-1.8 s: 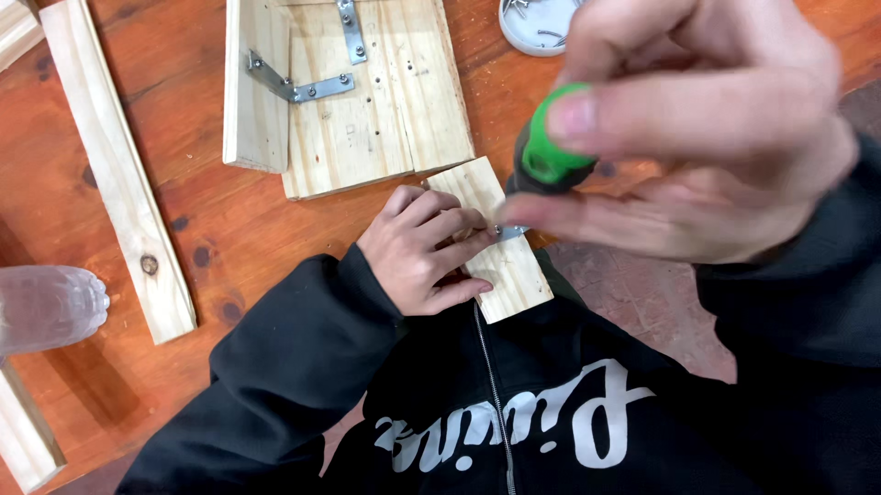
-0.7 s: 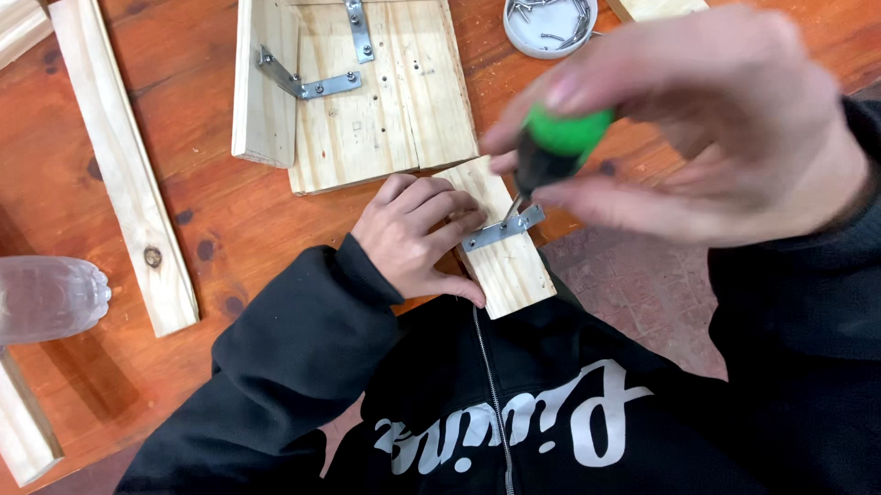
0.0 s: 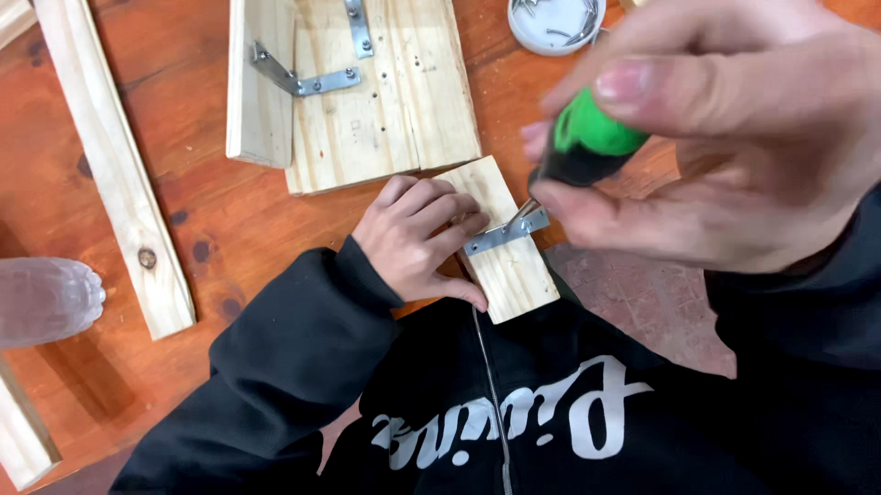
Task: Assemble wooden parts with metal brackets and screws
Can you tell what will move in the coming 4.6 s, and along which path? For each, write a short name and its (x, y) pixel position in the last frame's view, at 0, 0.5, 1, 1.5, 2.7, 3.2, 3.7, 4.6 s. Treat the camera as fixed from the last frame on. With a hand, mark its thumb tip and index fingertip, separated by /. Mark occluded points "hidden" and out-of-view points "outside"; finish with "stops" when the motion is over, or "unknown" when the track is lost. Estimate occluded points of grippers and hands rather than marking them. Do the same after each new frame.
green and black screwdriver: (578, 151) (557, 174) (540, 183) (722, 48) (546, 137) stops
left hand: (491, 313)/(483, 216) (492, 315)/(483, 219) (494, 314)/(487, 219) (494, 308)/(486, 220) (504, 300)/(488, 226) (496, 295)/(481, 224) (493, 293)/(481, 226) (492, 279)/(476, 249)
right hand: (526, 187)/(597, 76) (506, 222)/(546, 133) (499, 188)/(547, 122) (744, 52)/(741, 63) (520, 15)/(513, 12) (529, 127)/(521, 126) (491, 236)/(494, 245) (555, 166)/(568, 140)

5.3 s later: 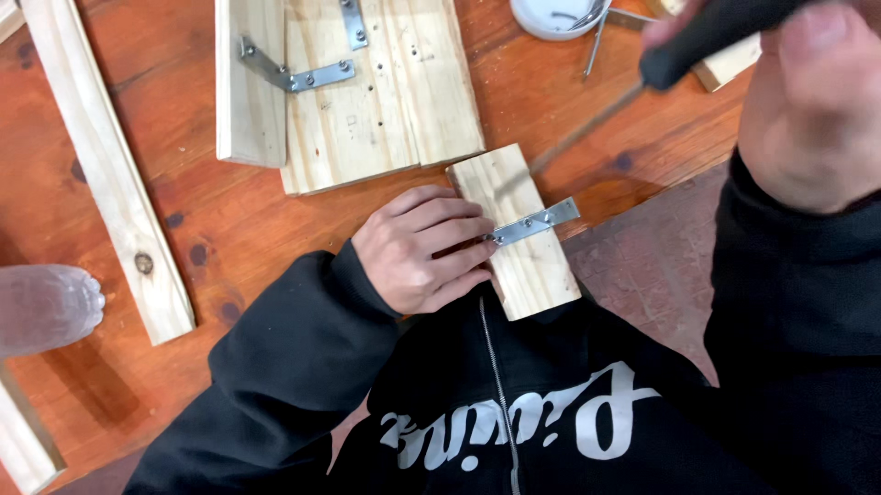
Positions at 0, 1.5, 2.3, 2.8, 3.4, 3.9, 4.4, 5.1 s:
green and black screwdriver: (688, 48) (652, 108) (662, 151) (606, 81) (598, 113) (577, 142) (606, 149) (601, 149)
right hand: (759, 26)/(722, 5) (706, 103)/outside (603, 232)/(803, 38) (546, 123)/outside (580, 145)/(709, 11) (578, 198)/(674, 56) (553, 206)/(676, 68) (593, 201)/(677, 51)

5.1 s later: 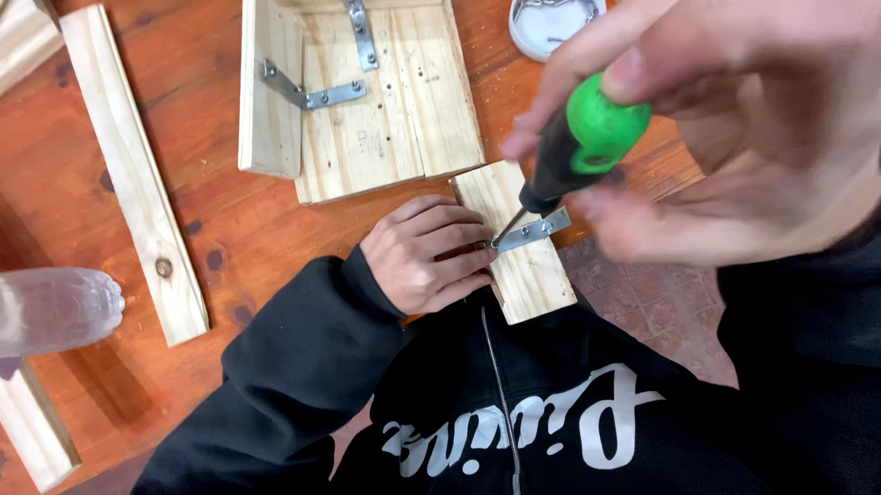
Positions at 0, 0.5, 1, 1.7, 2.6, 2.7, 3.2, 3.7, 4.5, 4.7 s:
green and black screwdriver: (567, 158) (585, 130) (572, 110) (546, 158) (600, 220) (618, 243) hidden hidden (667, 114) (626, 113)
small wooden panel with metal bracket: (513, 241) (515, 240) (515, 238) (514, 239) (513, 244) (514, 243) (518, 251) (522, 255) (536, 244) (547, 232)
small metal screw: (491, 246) (495, 243) (495, 241) (493, 242) (495, 256) (501, 259) (512, 287) (527, 285) hidden hidden
left hand: (495, 277)/(493, 253) (498, 276)/(495, 251) (497, 273)/(495, 251) (497, 276)/(494, 255) (495, 278)/(491, 253) (497, 278)/(491, 254) (498, 283)/(494, 254) (494, 282)/(497, 245) (527, 252)/(509, 249) (528, 245)/(514, 234)
right hand: (570, 206)/(625, 80) (554, 198)/(639, 52) (569, 172)/(657, 27) (547, 185)/(604, 74) (556, 224)/(632, 121) (563, 213)/(620, 116) (523, 208)/(588, 141) (537, 194)/(602, 108) (596, 163)/(616, 150) (586, 162)/(593, 142)

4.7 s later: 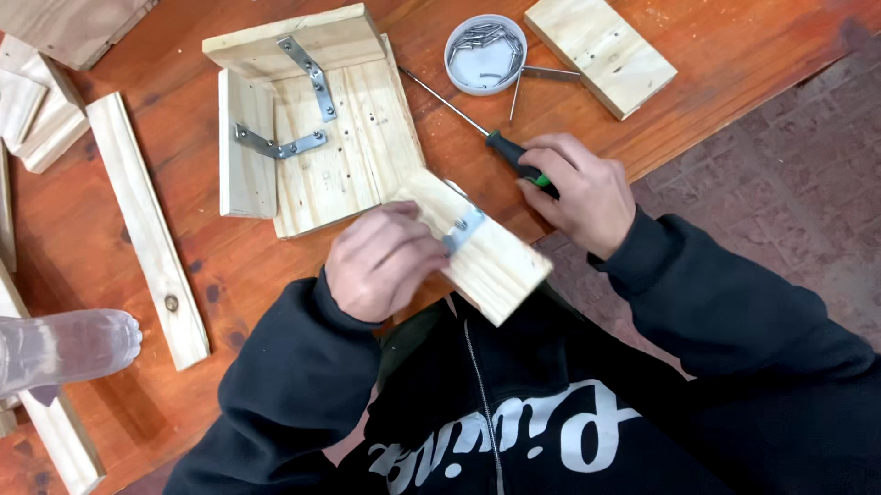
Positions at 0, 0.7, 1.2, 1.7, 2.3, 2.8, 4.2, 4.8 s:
green and black screwdriver: (498, 143) (468, 162) stops
small wooden panel with metal bracket: (471, 245) (437, 143) (460, 123) (431, 124) (413, 133) (389, 133) (382, 137) (382, 137)
partly assembled wooden box: (325, 131) (325, 131) (322, 129) (326, 136) (332, 165) (339, 166) stops
left hand: (453, 257)/(445, 248) (411, 189)/(419, 167) (410, 205)/(374, 151) (428, 239)/(385, 154) (429, 258)/(386, 200) (457, 251)/(394, 174) (444, 233)/(391, 174) (440, 225)/(394, 170)
right hand: (523, 179)/(525, 162) (445, 203)/(445, 174) (486, 116)/(472, 33) (457, 120)/(431, 102) (421, 139)/(421, 133) (396, 151)/(397, 138) (411, 144)/(383, 64) (502, 63)/(492, 52)

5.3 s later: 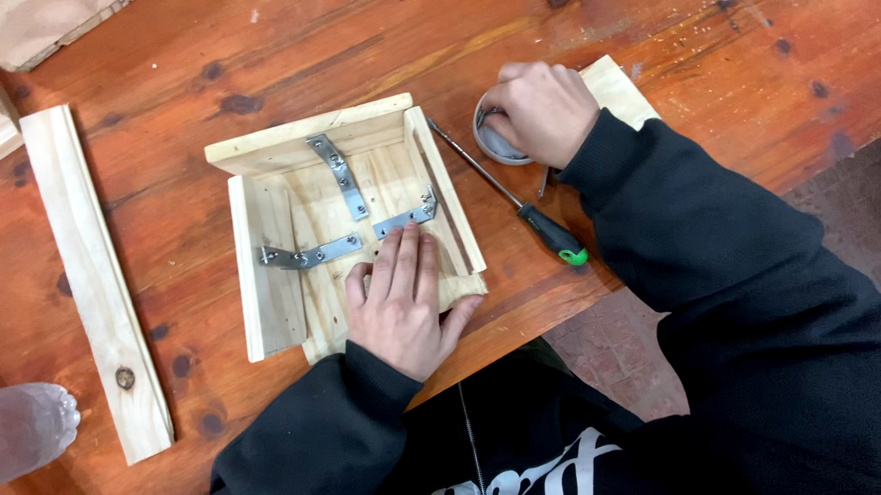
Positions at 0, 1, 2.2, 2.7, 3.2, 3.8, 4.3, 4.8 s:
small metal screw: hidden (424, 167) hidden hidden hidden hidden hidden (408, 212)
right hand: (490, 114)/(483, 107) (441, 155)/(448, 162) (394, 187)/(411, 199) (404, 206)/(423, 204) (417, 197)/(432, 217) (419, 193)/(436, 199) (406, 192)/(428, 195) (518, 199)/(533, 183)

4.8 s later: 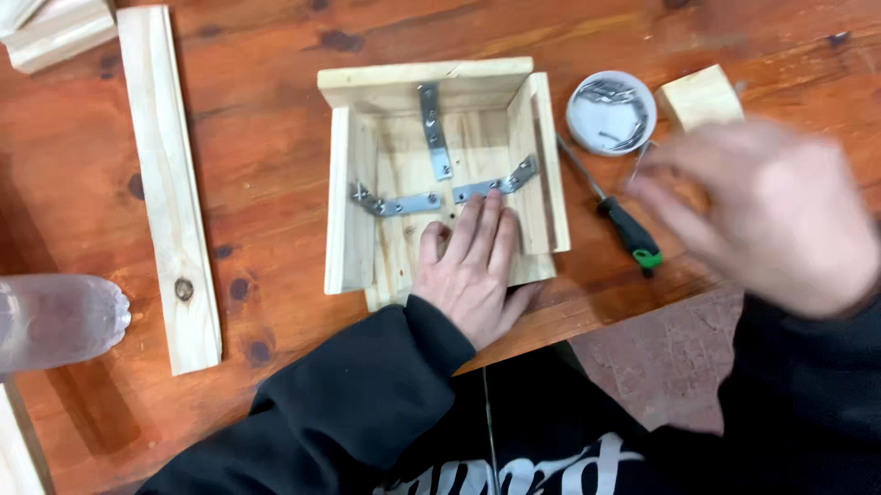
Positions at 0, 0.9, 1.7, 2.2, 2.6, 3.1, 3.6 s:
green and black screwdriver: (608, 208) (775, 114) (638, 68) (608, 74) (616, 79) (579, 69) (586, 63)
right hand: (629, 187)/(646, 174) outside/(851, 76) (679, 52)/outside (581, 85)/(670, 3) (571, 100)/(700, 16) (570, 100)/outside (605, 55)/outside

